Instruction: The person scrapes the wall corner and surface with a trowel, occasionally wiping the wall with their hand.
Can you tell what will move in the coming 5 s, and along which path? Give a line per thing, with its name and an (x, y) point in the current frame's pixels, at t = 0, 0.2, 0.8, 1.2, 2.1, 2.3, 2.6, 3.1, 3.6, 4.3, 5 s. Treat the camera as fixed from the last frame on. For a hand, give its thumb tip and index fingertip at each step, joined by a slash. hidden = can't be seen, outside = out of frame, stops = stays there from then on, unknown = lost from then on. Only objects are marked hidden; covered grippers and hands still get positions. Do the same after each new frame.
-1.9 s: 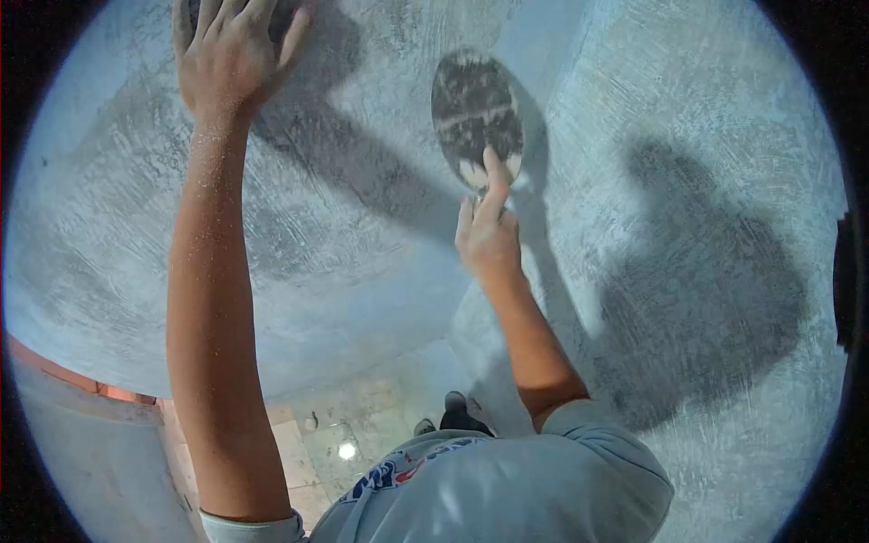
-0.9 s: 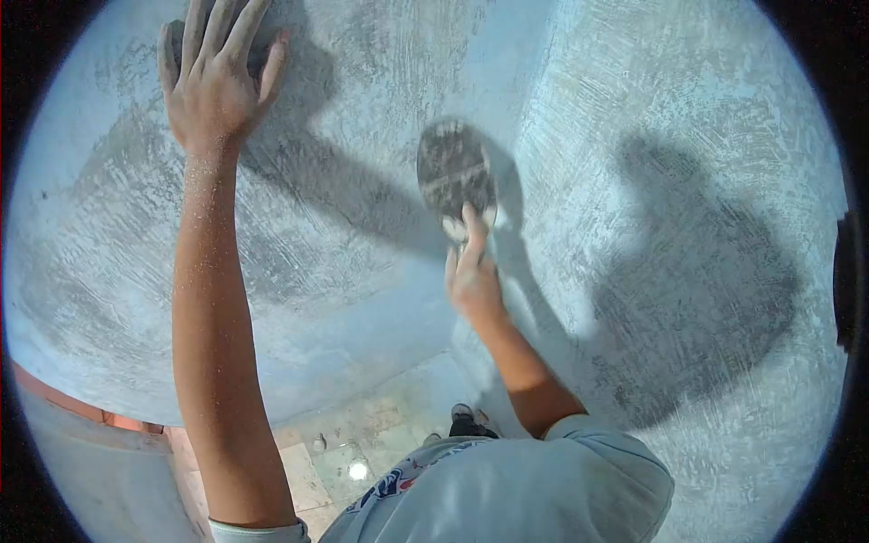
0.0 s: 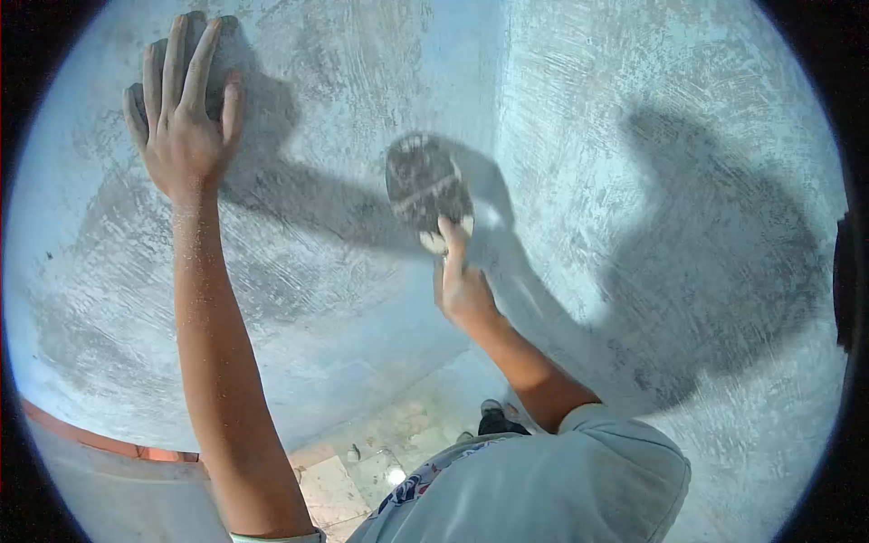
oval metal trowel: (429, 194) (427, 159) (424, 139) (449, 105) (440, 81) (435, 41) (438, 56) (444, 19) (438, 20) (442, 89) (437, 4)
right hand: (434, 263)/(448, 215) (434, 245)/(450, 191) (424, 228)/(447, 172) (448, 191)/(472, 137) (458, 166)/(472, 105) (456, 139)/(468, 75) (460, 144)/(466, 82) (461, 118)/(485, 52) (463, 109)/(479, 43) (465, 153)/(482, 87) (470, 108)/(479, 37)

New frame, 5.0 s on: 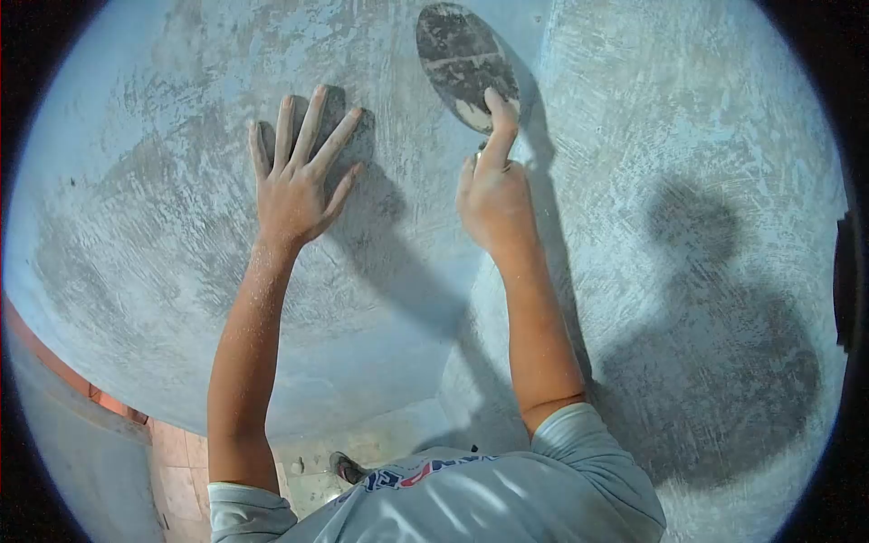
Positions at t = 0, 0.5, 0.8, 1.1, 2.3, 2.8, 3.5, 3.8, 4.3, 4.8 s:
oval metal trowel: (467, 71) (472, 62) (471, 90) (458, 152) (464, 141) (471, 118) (455, 207) (466, 134) (485, 88) (477, 49)
left hand: (357, 165)/(359, 113) (389, 191)/(379, 144) (397, 235)/(396, 195) (398, 255)/(400, 214) (175, 31)/outside (178, 32)/outside (172, 43)/(152, 11) (178, 47)/(160, 5) stops
right hand: (473, 176)/(497, 111) (475, 168)/(498, 101) (465, 187)/(493, 120) (455, 229)/(477, 170) (450, 226)/(476, 173) (465, 211)/(486, 153) (458, 282)/(476, 228) (461, 235)/(489, 173) (484, 192)/(507, 127) (485, 163)/(504, 91)

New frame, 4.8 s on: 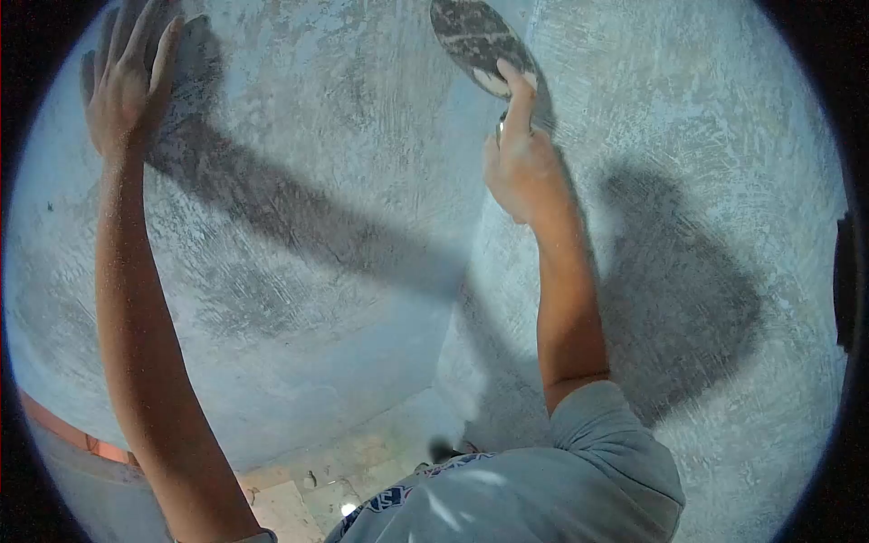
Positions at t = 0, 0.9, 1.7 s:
oval metal trowel: (483, 43) (488, 48) (465, 142)
right hand: (494, 146)/(508, 81) (488, 149)/(512, 89) (470, 208)/(490, 152)

